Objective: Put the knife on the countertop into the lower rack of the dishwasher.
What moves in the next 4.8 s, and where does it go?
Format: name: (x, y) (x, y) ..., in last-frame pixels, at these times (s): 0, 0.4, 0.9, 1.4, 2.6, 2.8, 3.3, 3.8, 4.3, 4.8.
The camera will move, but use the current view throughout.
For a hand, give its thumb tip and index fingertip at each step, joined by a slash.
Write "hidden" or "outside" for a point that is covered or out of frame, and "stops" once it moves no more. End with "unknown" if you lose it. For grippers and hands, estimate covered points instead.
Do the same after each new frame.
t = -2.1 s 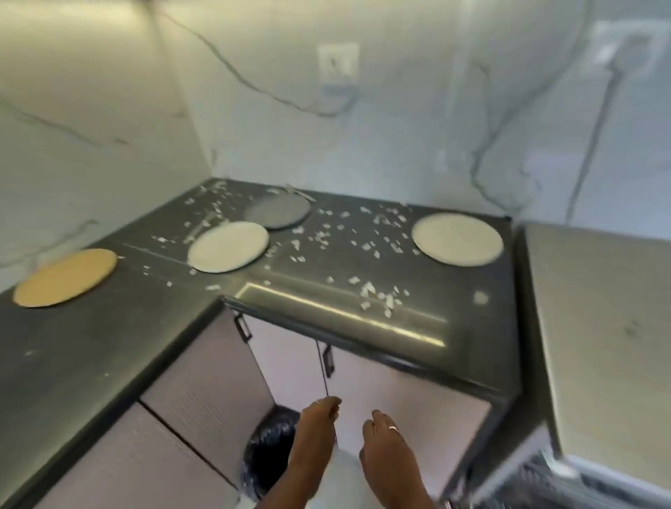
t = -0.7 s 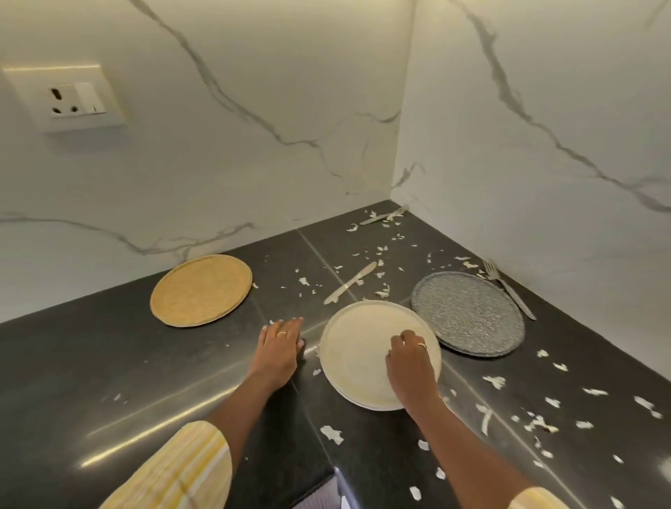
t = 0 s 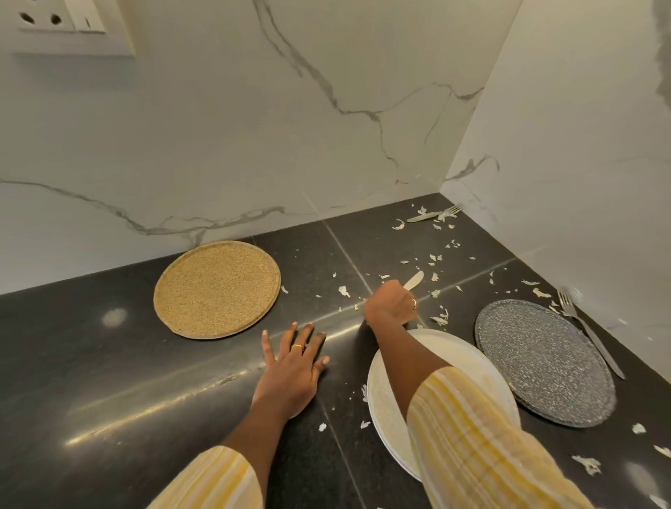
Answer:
silver table knife: (402, 290) (399, 279) (393, 281) (411, 387) hidden hidden hidden hidden hidden hidden
left hand: (324, 352)/(321, 324) (324, 351)/(322, 324) (326, 351)/(324, 325) (325, 365)/(328, 336) outside unknown
right hand: (392, 300)/(390, 299) (393, 297)/(391, 294) (401, 298)/(396, 298) (413, 410)/(414, 403) unknown

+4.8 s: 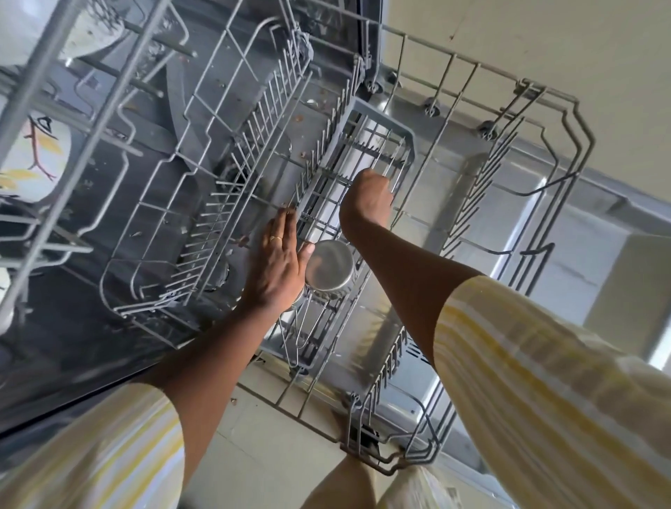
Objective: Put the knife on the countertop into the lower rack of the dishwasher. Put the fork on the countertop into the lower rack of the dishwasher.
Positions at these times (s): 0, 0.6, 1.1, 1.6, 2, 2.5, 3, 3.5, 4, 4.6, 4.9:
left hand: (309, 240)/(288, 207) (310, 243)/(287, 207) (334, 277)/(299, 235) (252, 466)/(196, 407) outside unknown
right hand: (372, 183)/(351, 192) (374, 177)/(356, 190) (363, 272)/(358, 266) (324, 441)/(292, 381) outside unknown

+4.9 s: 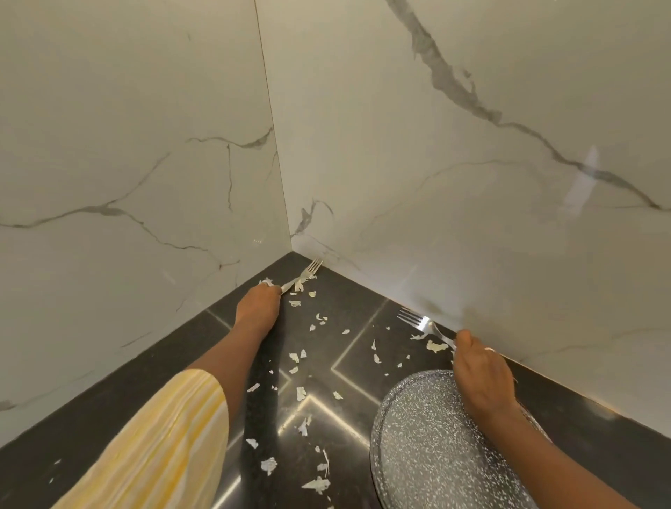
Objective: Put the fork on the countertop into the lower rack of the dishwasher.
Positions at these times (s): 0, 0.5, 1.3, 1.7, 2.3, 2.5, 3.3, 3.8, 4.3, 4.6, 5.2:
silver fork: (292, 282) (286, 283) (306, 505) outside hidden hidden hidden hidden hidden hidden hidden
silver fork: (446, 339) (422, 344) outside outside hidden hidden hidden hidden hidden hidden hidden
left hand: (274, 293)/(277, 294) (256, 298)/(265, 292) outside outside unknown
right hand: (473, 374)/(470, 359) (446, 387)/(440, 364) outside unknown

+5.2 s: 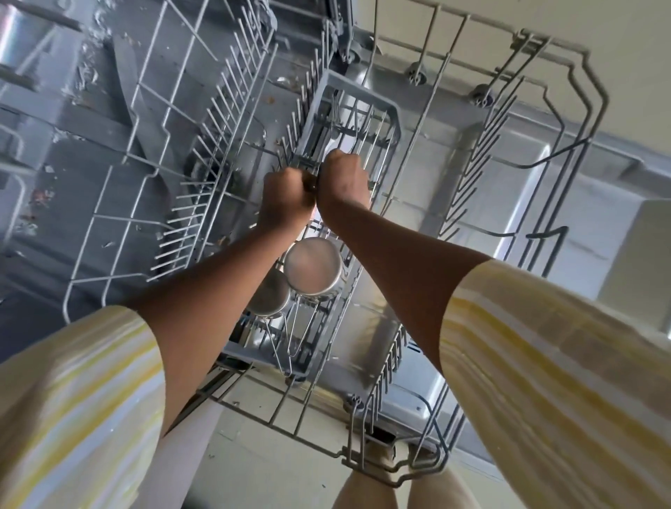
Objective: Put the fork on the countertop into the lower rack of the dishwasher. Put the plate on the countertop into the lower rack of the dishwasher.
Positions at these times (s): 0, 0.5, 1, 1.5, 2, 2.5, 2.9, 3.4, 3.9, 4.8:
left hand: (312, 181)/(310, 195) (302, 185)/(303, 198) (307, 180)/(304, 187) (303, 184)/(306, 192) (305, 186)/(311, 191) (310, 186)/(316, 181) (303, 206)/(304, 193) (295, 379)/(271, 322) outside unknown
right hand: (338, 164)/(320, 175) (344, 182)/(329, 195) (344, 176)/(330, 195) (341, 172)/(328, 193) (343, 183)/(334, 206) (344, 186)/(335, 208) (348, 199)/(339, 226) (355, 383)/(343, 317) outside unknown

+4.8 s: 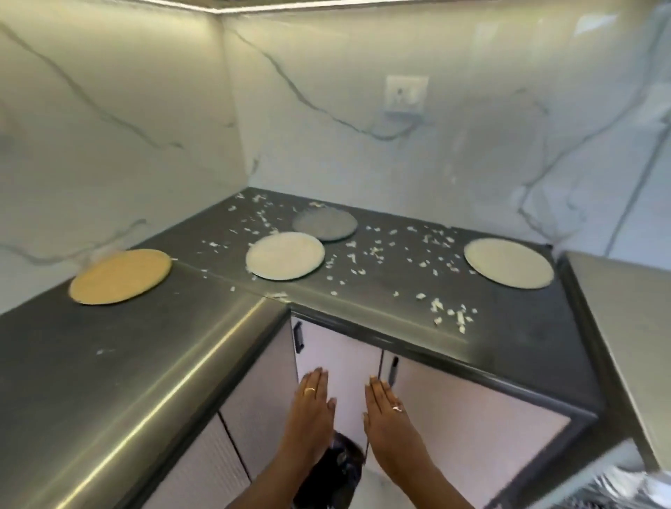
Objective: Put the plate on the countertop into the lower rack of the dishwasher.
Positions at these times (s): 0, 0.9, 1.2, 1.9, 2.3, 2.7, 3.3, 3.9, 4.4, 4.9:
white round plate: hidden (288, 257) (281, 256) (275, 196) (281, 182) (288, 204) (270, 250) (283, 422) outside outside
gray speckled plate: (325, 224) (325, 224) (325, 224) (326, 227) (316, 189) (323, 197) (321, 228) (349, 373) outside outside
left hand: (333, 390)/(322, 360) (323, 271)/(313, 268) (313, 265)/(308, 264) (285, 218)/(282, 209) (282, 199)/(281, 195) (288, 216)/(286, 213) (265, 248)/(262, 256) (293, 416)/(279, 414) outside outside
right hand: (365, 466)/(369, 421) (342, 244)/(341, 247) (346, 230)/(345, 238) (331, 230)/(360, 220) (334, 182)/(329, 173) (344, 201)/(337, 193) (344, 235)/(348, 223) (384, 384)/(381, 363) outside outside

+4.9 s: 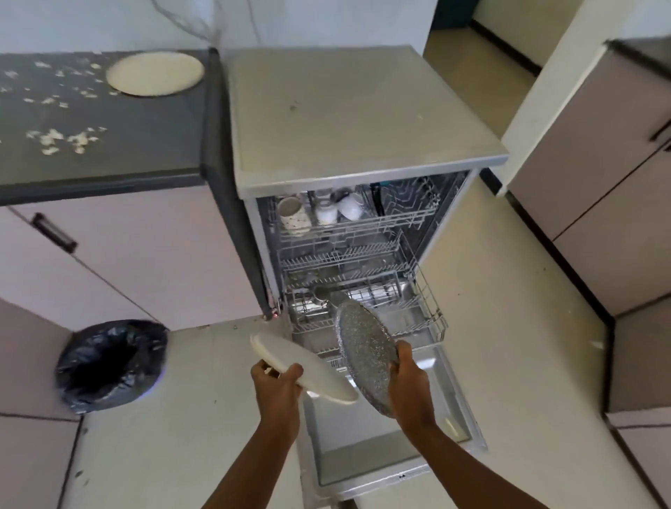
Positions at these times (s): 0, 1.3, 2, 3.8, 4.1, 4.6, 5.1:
white round plate: (304, 369) (373, 244) (382, 237) (377, 241) (375, 245) (375, 245) hidden
gray speckled plate: (369, 357) (408, 239) (398, 236) (398, 238) (395, 239) (395, 239) hidden
left hand: (299, 368)/(275, 356) (372, 242)/(368, 237) (394, 245)/(382, 228) (386, 267)/(379, 239) (367, 287)/(363, 268) (275, 394)/(258, 382) outside
right hand: (392, 353)/(388, 342) (423, 242)/(421, 229) (403, 236)/(406, 224) (402, 251)/(410, 236) (394, 284)/(393, 271) (294, 385)/(291, 361) outside

